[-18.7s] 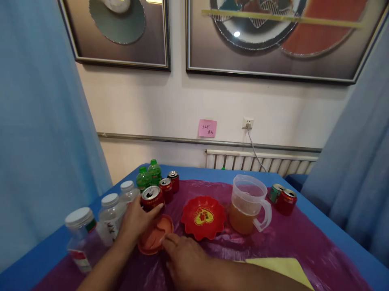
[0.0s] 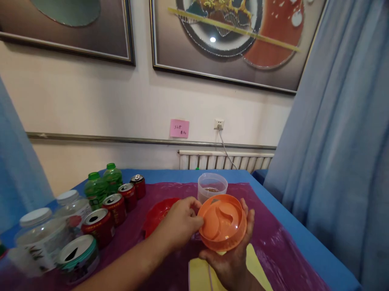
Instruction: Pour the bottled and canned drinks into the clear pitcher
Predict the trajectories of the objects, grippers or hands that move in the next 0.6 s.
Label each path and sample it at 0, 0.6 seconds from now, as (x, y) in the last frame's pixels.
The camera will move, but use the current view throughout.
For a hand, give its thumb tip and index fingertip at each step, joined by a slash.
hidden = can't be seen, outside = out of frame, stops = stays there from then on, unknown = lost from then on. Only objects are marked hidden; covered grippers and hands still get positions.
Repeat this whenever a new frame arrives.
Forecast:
orange pitcher lid: (222, 221) (215, 172)
left hand: (200, 224)/(203, 216) (171, 254)/(170, 248)
right hand: (204, 254)/(253, 212) (204, 169)/(214, 161)

